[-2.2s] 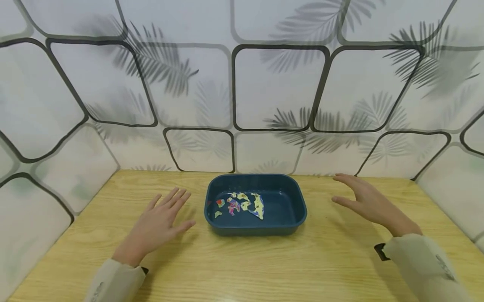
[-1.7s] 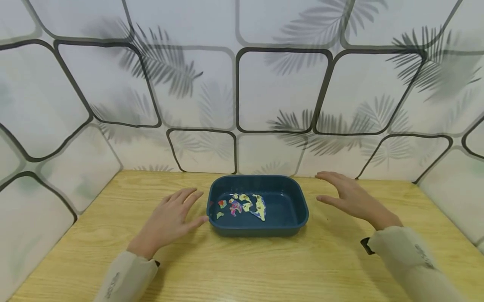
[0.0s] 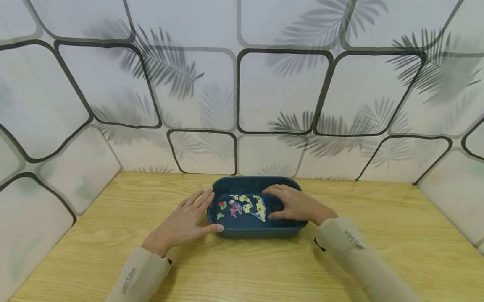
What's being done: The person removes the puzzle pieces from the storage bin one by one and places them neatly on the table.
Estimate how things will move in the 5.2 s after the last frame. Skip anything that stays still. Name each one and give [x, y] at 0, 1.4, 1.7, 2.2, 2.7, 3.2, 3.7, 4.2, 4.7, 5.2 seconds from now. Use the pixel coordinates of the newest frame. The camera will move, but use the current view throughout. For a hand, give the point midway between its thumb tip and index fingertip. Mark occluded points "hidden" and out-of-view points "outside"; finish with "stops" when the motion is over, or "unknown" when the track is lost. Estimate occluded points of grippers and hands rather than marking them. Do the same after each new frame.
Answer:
large yellow and blue puzzle piece: [260, 209] [260, 209] [260, 209] [261, 209] [259, 206] [264, 198] [273, 192] [283, 188] [295, 186] [305, 187]
right hand: [265, 204] [258, 209] [260, 209] [261, 211] [260, 208] [263, 200] [274, 195] [283, 191] [294, 188] [305, 189]

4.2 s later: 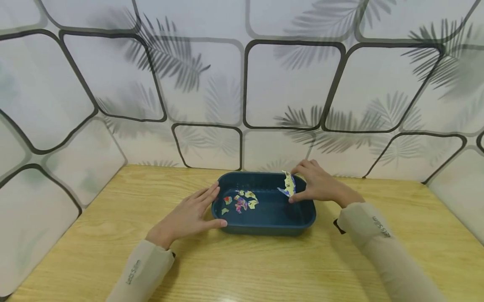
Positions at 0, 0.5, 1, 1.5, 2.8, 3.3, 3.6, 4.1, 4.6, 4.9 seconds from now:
large yellow and blue puzzle piece: [290, 185] [302, 183] [312, 185] [318, 188] [329, 202] stops
right hand: [289, 188] [300, 185] [311, 187] [318, 191] [329, 199] [319, 185] [304, 180] [282, 178] [266, 180] [260, 183]

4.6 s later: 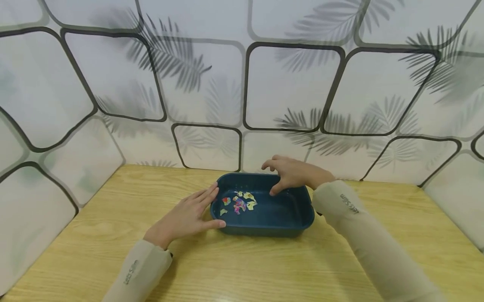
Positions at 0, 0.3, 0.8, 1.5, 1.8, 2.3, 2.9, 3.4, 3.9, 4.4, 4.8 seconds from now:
right hand: [265, 181] [259, 184] [255, 193] [252, 199] [251, 200] [253, 201] stops

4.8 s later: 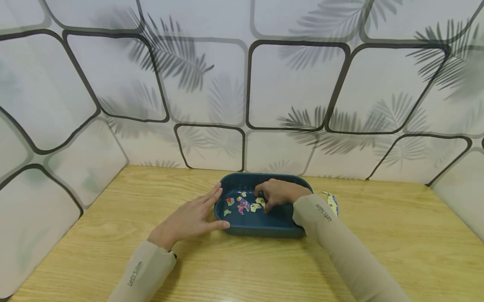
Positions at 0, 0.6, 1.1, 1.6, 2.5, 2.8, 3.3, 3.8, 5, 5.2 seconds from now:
small yellow puzzle piece: [260, 201] [262, 192] [267, 186] [281, 184] [297, 186] [307, 187] [329, 187] [354, 193] [349, 202] [347, 201]
right hand: [258, 204] [260, 195] [266, 188] [279, 186] [295, 189] [303, 191] [327, 192] [349, 198] [346, 204] [345, 205]

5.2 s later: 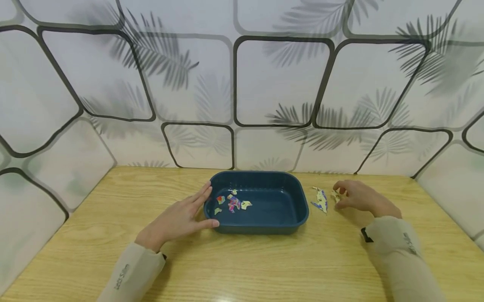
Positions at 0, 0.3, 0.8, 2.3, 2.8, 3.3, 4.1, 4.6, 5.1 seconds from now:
right hand: [334, 199] [334, 199] [331, 199] [276, 172] [258, 179] [245, 192] [235, 199] stops

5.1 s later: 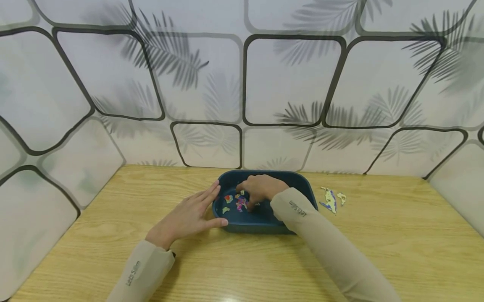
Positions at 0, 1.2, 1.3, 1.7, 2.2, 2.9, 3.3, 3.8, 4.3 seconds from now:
purple and pink puzzle piece: [242, 200] [246, 191] [247, 191] [253, 185] [261, 181] [278, 174] [287, 174] [301, 173] [316, 175]
right hand: [241, 201] [245, 194] [247, 192] [253, 187] [260, 183] [277, 175] [285, 175] [298, 175] [314, 177]

